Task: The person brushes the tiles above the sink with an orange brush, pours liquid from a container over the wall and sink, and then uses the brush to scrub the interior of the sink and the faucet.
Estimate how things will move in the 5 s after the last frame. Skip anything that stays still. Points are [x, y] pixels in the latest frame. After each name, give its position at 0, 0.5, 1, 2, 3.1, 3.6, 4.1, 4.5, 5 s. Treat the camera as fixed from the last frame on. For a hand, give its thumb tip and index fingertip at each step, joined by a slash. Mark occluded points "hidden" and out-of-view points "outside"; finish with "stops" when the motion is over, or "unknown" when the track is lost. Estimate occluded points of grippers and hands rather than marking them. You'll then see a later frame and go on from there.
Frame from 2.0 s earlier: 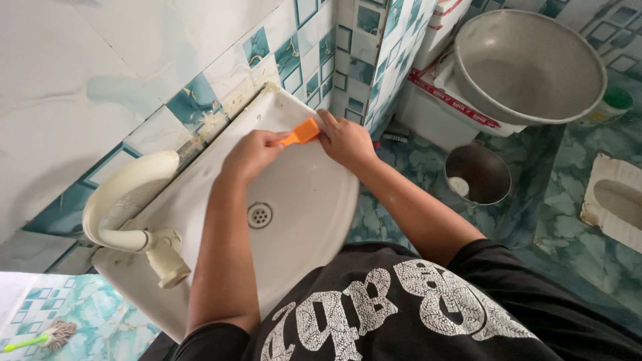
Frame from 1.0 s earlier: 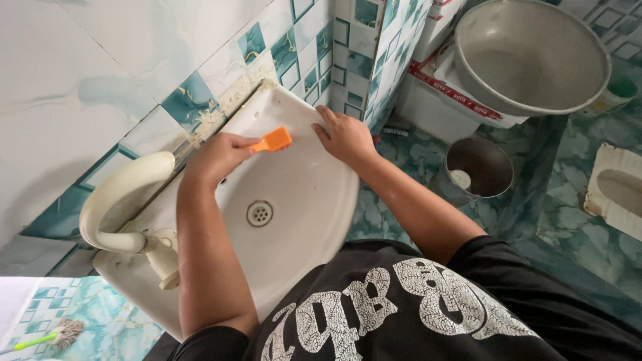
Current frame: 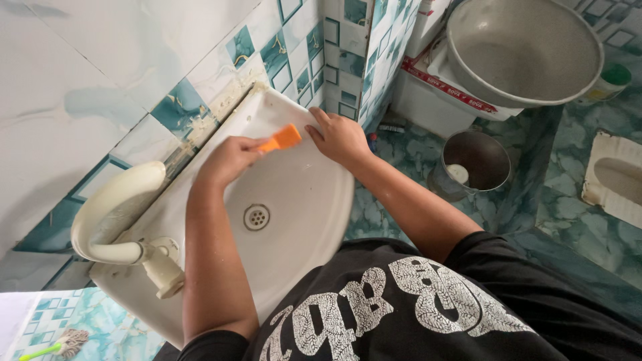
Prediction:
orange scrub brush: [277, 141] [246, 125] [273, 124] [255, 123] [252, 122] [268, 130] [273, 125] [278, 133] [257, 130]
left hand: [263, 152]/[268, 140] [238, 137]/[237, 127] [257, 137]/[257, 123] [242, 140]/[241, 132] [242, 139]/[241, 128] [252, 144]/[254, 133] [259, 138]/[257, 127] [266, 144]/[266, 135] [243, 142]/[244, 130]

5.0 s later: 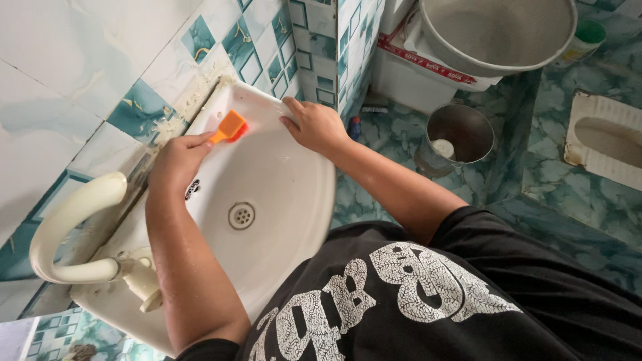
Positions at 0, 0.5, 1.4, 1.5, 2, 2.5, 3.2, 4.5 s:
orange scrub brush: [225, 130] [231, 124] [222, 129] [233, 126] [213, 124] [246, 116] [250, 115] [219, 132]
left hand: [211, 145]/[210, 131] [218, 139]/[216, 129] [211, 146]/[210, 132] [223, 141]/[222, 129] [206, 141]/[203, 131] [238, 132]/[235, 120] [240, 132]/[237, 123] [209, 142]/[206, 136]

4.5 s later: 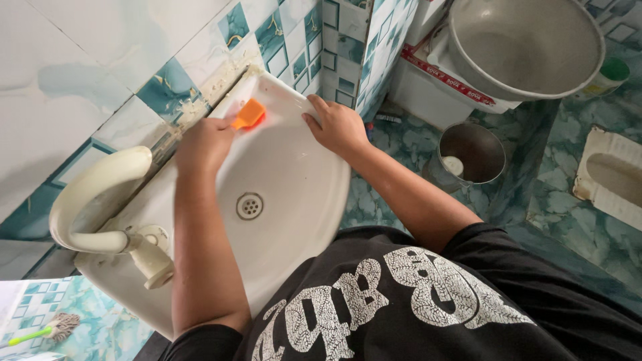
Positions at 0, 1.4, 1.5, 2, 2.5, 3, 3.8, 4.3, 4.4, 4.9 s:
orange scrub brush: [244, 119] [271, 138] [264, 129] [278, 125] [242, 111] [263, 118] [241, 110] [242, 107] [246, 110] [249, 103]
left hand: [233, 128]/[230, 121] [258, 138]/[257, 137] [248, 132]/[246, 129] [266, 133]/[264, 127] [231, 116]/[230, 112] [252, 125]/[248, 121] [232, 121]/[230, 118] [233, 117]/[231, 115] [238, 119]/[236, 120] [240, 115]/[238, 115]

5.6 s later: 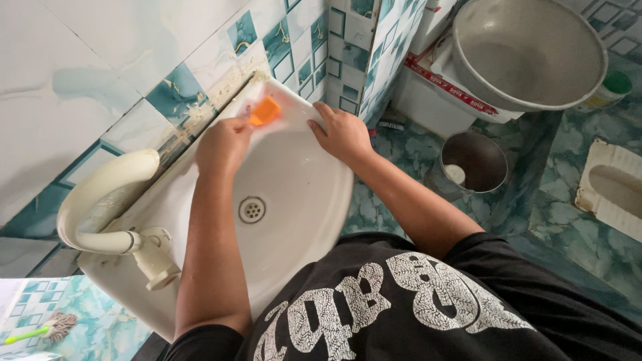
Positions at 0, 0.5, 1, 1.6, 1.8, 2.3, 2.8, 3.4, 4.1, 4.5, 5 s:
orange scrub brush: [259, 116] [243, 116] [257, 115] [271, 117] [245, 116] [251, 116] [275, 119] [290, 122] [289, 122] [244, 117] [251, 113]
left hand: [248, 127]/[245, 121] [233, 124]/[231, 122] [250, 125]/[246, 116] [264, 126]/[259, 122] [237, 125]/[235, 123] [244, 124]/[242, 121] [266, 127]/[263, 123] [282, 132]/[279, 127] [282, 133]/[278, 128] [237, 126]/[234, 122] [245, 124]/[243, 119]

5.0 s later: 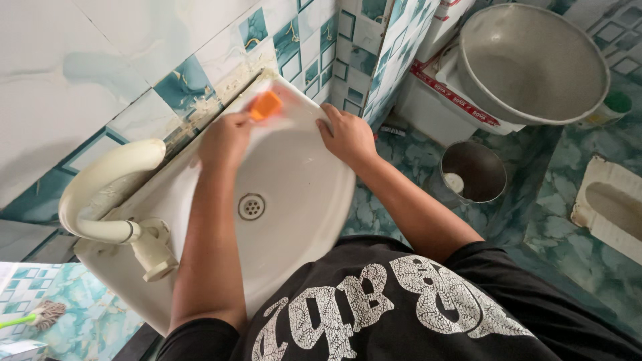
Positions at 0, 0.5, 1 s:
orange scrub brush: [259, 110] [295, 120] [287, 119]
left hand: [253, 120]/[250, 115] [286, 131]/[284, 125] [281, 130]/[276, 125]

